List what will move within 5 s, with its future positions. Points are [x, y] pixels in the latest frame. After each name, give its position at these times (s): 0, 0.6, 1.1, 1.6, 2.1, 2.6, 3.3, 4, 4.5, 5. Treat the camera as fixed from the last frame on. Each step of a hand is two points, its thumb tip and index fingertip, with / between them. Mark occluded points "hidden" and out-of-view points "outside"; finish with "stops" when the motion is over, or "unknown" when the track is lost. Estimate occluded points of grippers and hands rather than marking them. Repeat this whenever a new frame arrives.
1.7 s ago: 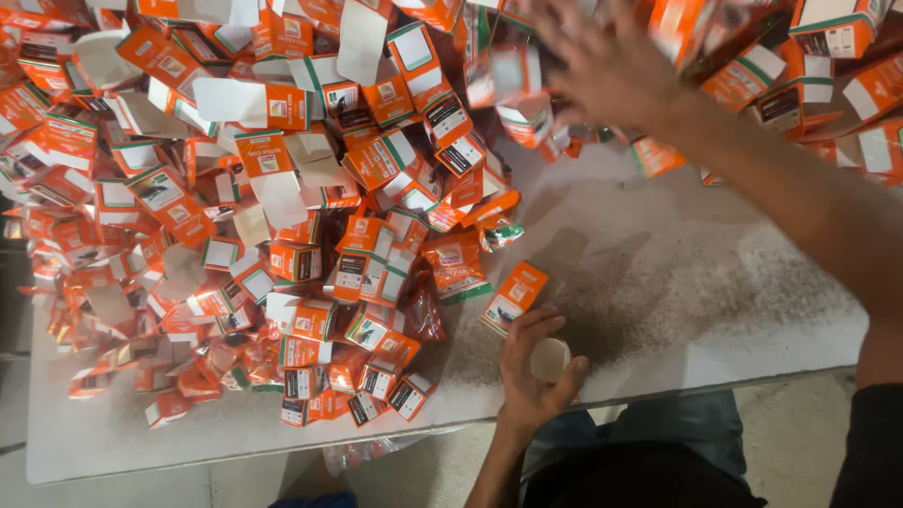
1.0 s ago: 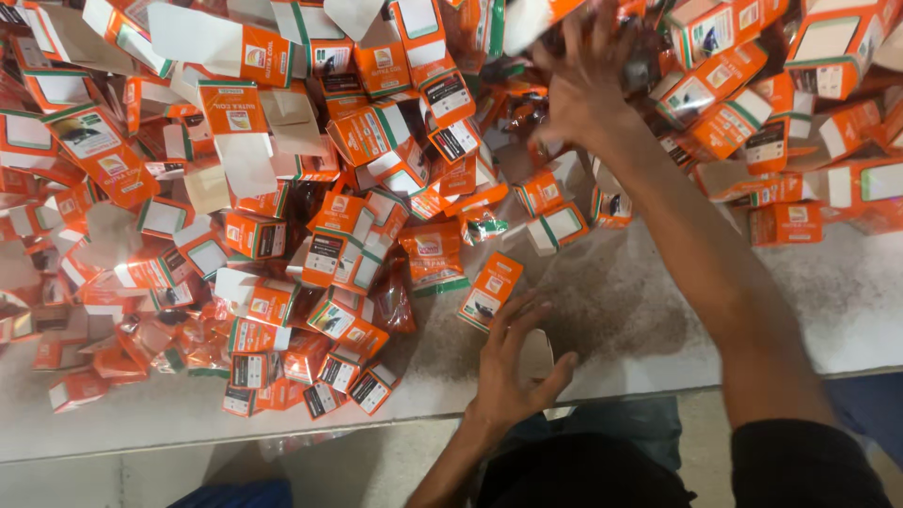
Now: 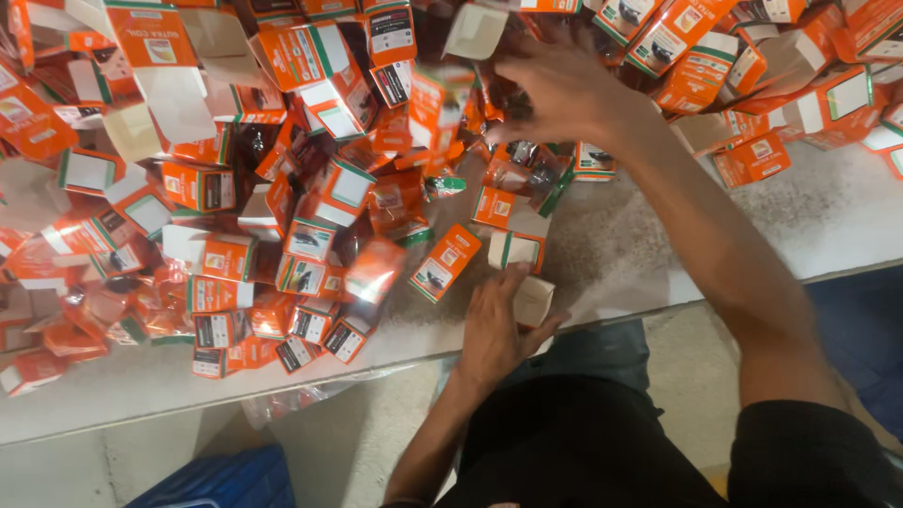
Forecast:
small orange carton: [531, 301] [540, 300] [526, 280] [552, 260] [569, 264] [558, 259] [560, 252] [555, 259] [551, 264] [547, 268]
orange plastic packet: [529, 169] [529, 169] [526, 152] [625, 272] [561, 272] [555, 266] [562, 261] hidden hidden hidden
left hand: [558, 311]/[519, 261] [560, 324]/[523, 260] [559, 306]/[521, 246] [569, 286]/[553, 240] [559, 292]/[558, 241] [567, 290]/[553, 243] [560, 291]/[540, 248] [545, 288]/[541, 280] [554, 298]/[555, 277] [554, 301]/[548, 288]
right hand: [487, 145]/[490, 73] [615, 235]/[632, 204] [542, 207]/[537, 146] [630, 276]/[646, 239] [566, 310]/[571, 257] [556, 275]/[563, 249] [552, 304]/[578, 242] [574, 286]/[591, 279] [571, 286]/[566, 265] [570, 297]/[564, 277]

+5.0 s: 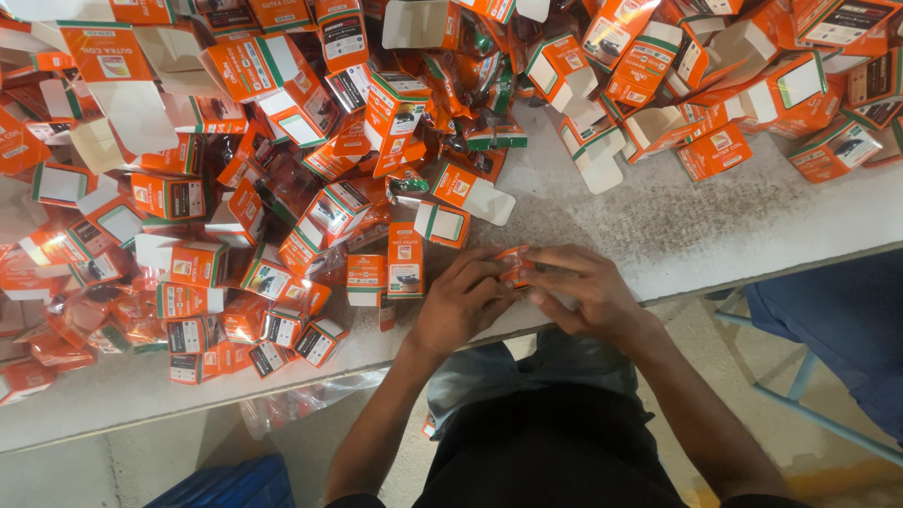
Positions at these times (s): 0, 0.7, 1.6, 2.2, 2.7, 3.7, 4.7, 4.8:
small orange carton: [515, 268] [687, 170] stops
small orange carton: [463, 188] [474, 186] [536, 269] [532, 275] [532, 272] [523, 264] [522, 276] [520, 279]
orange plastic packet: hidden hidden [622, 296] [536, 286] [533, 273] [520, 278] hidden hidden
left hand: [516, 299]/[508, 287] [480, 211]/[471, 206] [556, 299]/[543, 238] [534, 298]/[538, 223] [546, 300]/[536, 223] [541, 298]/[515, 230] [517, 298]/[507, 287] [516, 298]/[500, 288]
right hand: [532, 295]/[525, 275] [580, 203]/[588, 175] [629, 312]/[636, 277] [555, 329]/[541, 276] [532, 290]/[554, 250] [517, 333]/[529, 261] [531, 295]/[532, 279] [535, 288]/[544, 282]

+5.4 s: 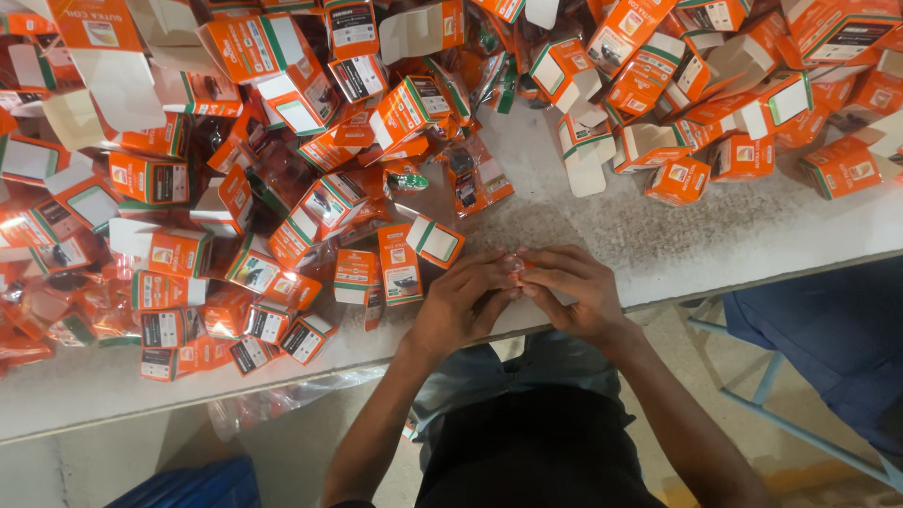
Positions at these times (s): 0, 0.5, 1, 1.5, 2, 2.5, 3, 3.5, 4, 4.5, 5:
small orange carton: [514, 271] [514, 271] [528, 263] [641, 189] [641, 189] [641, 189] [641, 189] hidden hidden hidden hidden
small orange carton: [435, 241] [435, 241] [435, 241] [447, 237] [492, 296] [486, 272] [491, 268] [498, 269] [502, 274] [496, 264] [501, 259]
small orange carton: [411, 110] [411, 110] [411, 110] [411, 110] [411, 110] [438, 188] [484, 200] stops
orange plastic packet: [476, 175] [476, 175] [476, 175] [476, 175] [476, 175] [511, 201] [504, 262] [500, 276] [501, 281] [496, 270] hidden
left hand: [514, 297]/[510, 282] [503, 305]/[504, 288] [506, 304]/[506, 272] [461, 252]/[447, 246] [518, 306]/[501, 292] [504, 300]/[489, 243] [506, 300]/[494, 221] [509, 299]/[499, 224] [510, 300]/[498, 225] [503, 290]/[470, 250] [493, 299]/[495, 259]
right hand: [526, 290]/[525, 274] [532, 286]/[526, 273] [534, 288]/[536, 270] outside [516, 249]/[510, 222] [519, 230]/[516, 197] [519, 294]/[523, 264] [510, 292]/[512, 258] [492, 312]/[499, 265] [495, 307]/[517, 246] [504, 296]/[505, 260]

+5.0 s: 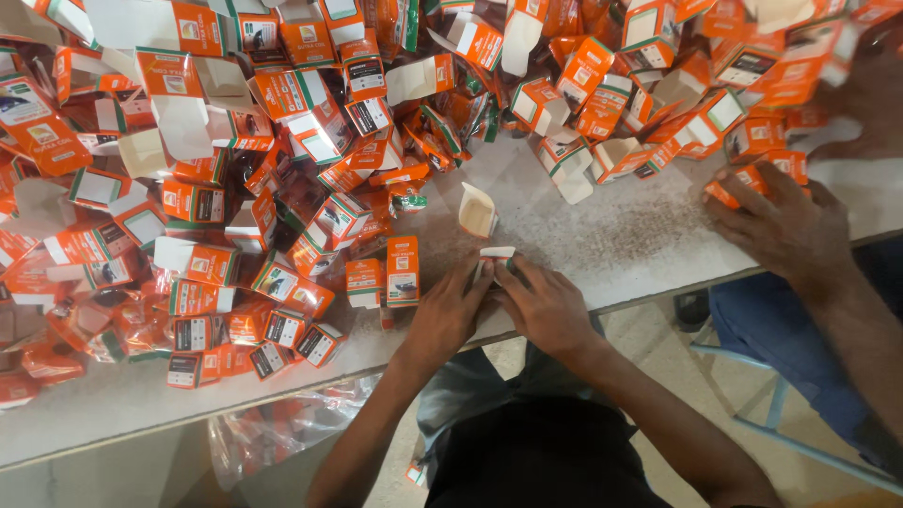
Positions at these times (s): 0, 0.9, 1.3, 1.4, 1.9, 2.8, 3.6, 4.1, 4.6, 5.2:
small orange carton: [495, 265] [498, 278] [496, 276] [499, 276] [500, 283] [724, 171] stops
small orange carton: [477, 212] [477, 212] [477, 212] [477, 212] [477, 212] [480, 291] [507, 265] [515, 269] stops
orange plastic packet: hidden [439, 135] [439, 135] [439, 135] [439, 135] [443, 144] [534, 269] [522, 282] stops
left hand: [490, 301]/[489, 263] [488, 303]/[488, 289] [497, 299]/[497, 280] [498, 298]/[495, 283] [491, 306]/[498, 291] [500, 309]/[485, 279] [531, 301]/[507, 226] [526, 305]/[518, 227] stops
right hand: [499, 298]/[498, 264] [519, 294]/[525, 289] [511, 286]/[506, 274] [511, 286]/[507, 275] [509, 304]/[516, 292] [452, 146]/[477, 135] [544, 276]/[573, 258] [523, 311]/[521, 266] [530, 297]/[530, 267] [523, 293]/[529, 263]

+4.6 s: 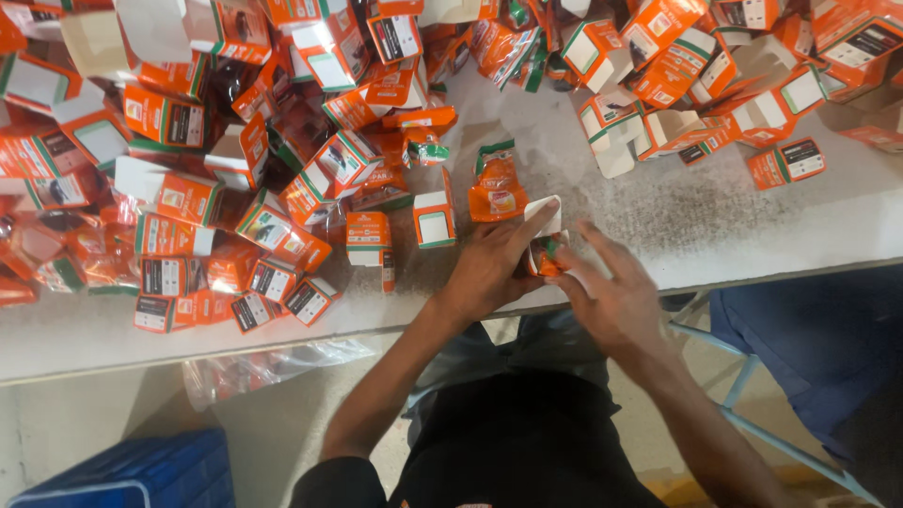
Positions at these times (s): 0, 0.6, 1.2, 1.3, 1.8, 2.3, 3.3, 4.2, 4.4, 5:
small orange carton: [543, 247] [541, 245] [546, 249] [541, 248] [539, 244] [538, 246] [536, 263] [530, 266] [529, 271] [750, 173]
orange plastic packet: [495, 183] [495, 183] [495, 183] [495, 183] [495, 183] [495, 183] [495, 183] [495, 183] [495, 183] [530, 194]
left hand: [549, 286]/[550, 199] [546, 280]/[549, 204] [549, 281]/[555, 210] [546, 281]/[554, 214] [536, 278]/[528, 226] [536, 277]/[530, 228] [528, 299]/[527, 271] [522, 292]/[526, 266] [526, 294]/[526, 273] [508, 220]/[509, 189]
right hand: [550, 278]/[556, 245] [544, 274]/[555, 241] [529, 301]/[551, 236] [533, 296]/[552, 230] [519, 305]/[539, 242] [535, 285]/[556, 238] [548, 287]/[553, 273] [534, 288]/[536, 272] [530, 302]/[533, 282] [534, 264]/[566, 208]

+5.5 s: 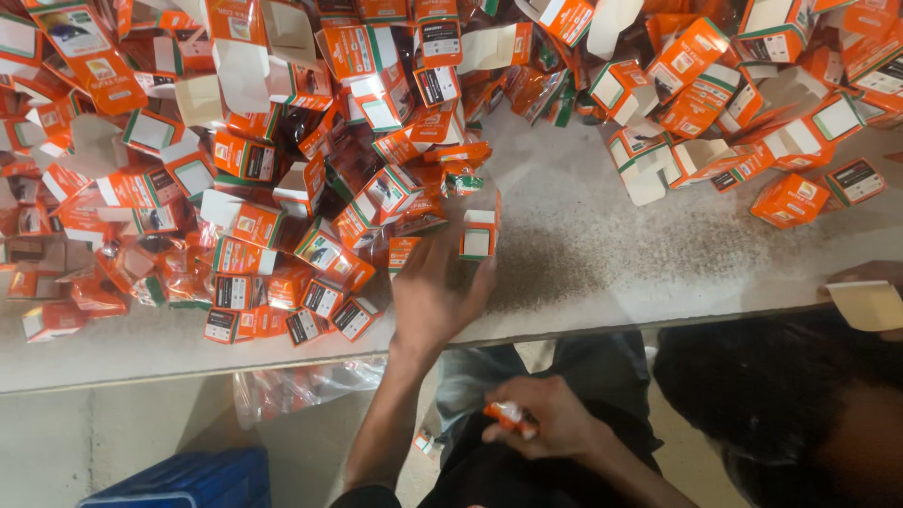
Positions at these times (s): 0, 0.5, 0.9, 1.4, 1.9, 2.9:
small orange carton: [478, 233] [521, 258] [524, 279] [540, 298] [564, 300] [557, 299]
orange plastic packet: [509, 416] [570, 397] [577, 360] [602, 396] [561, 315] [556, 311]
left hand: [490, 269]/[465, 237] [551, 294]/[523, 243] [535, 306]/[526, 288] [562, 329]/[552, 278] [561, 338]/[575, 272] [567, 331]/[569, 271]
right hand: [489, 439]/[498, 408] [542, 383]/[567, 401] [563, 380]/[574, 346] [581, 400]/[570, 379] [565, 326]/[578, 296] [544, 349]/[562, 290]

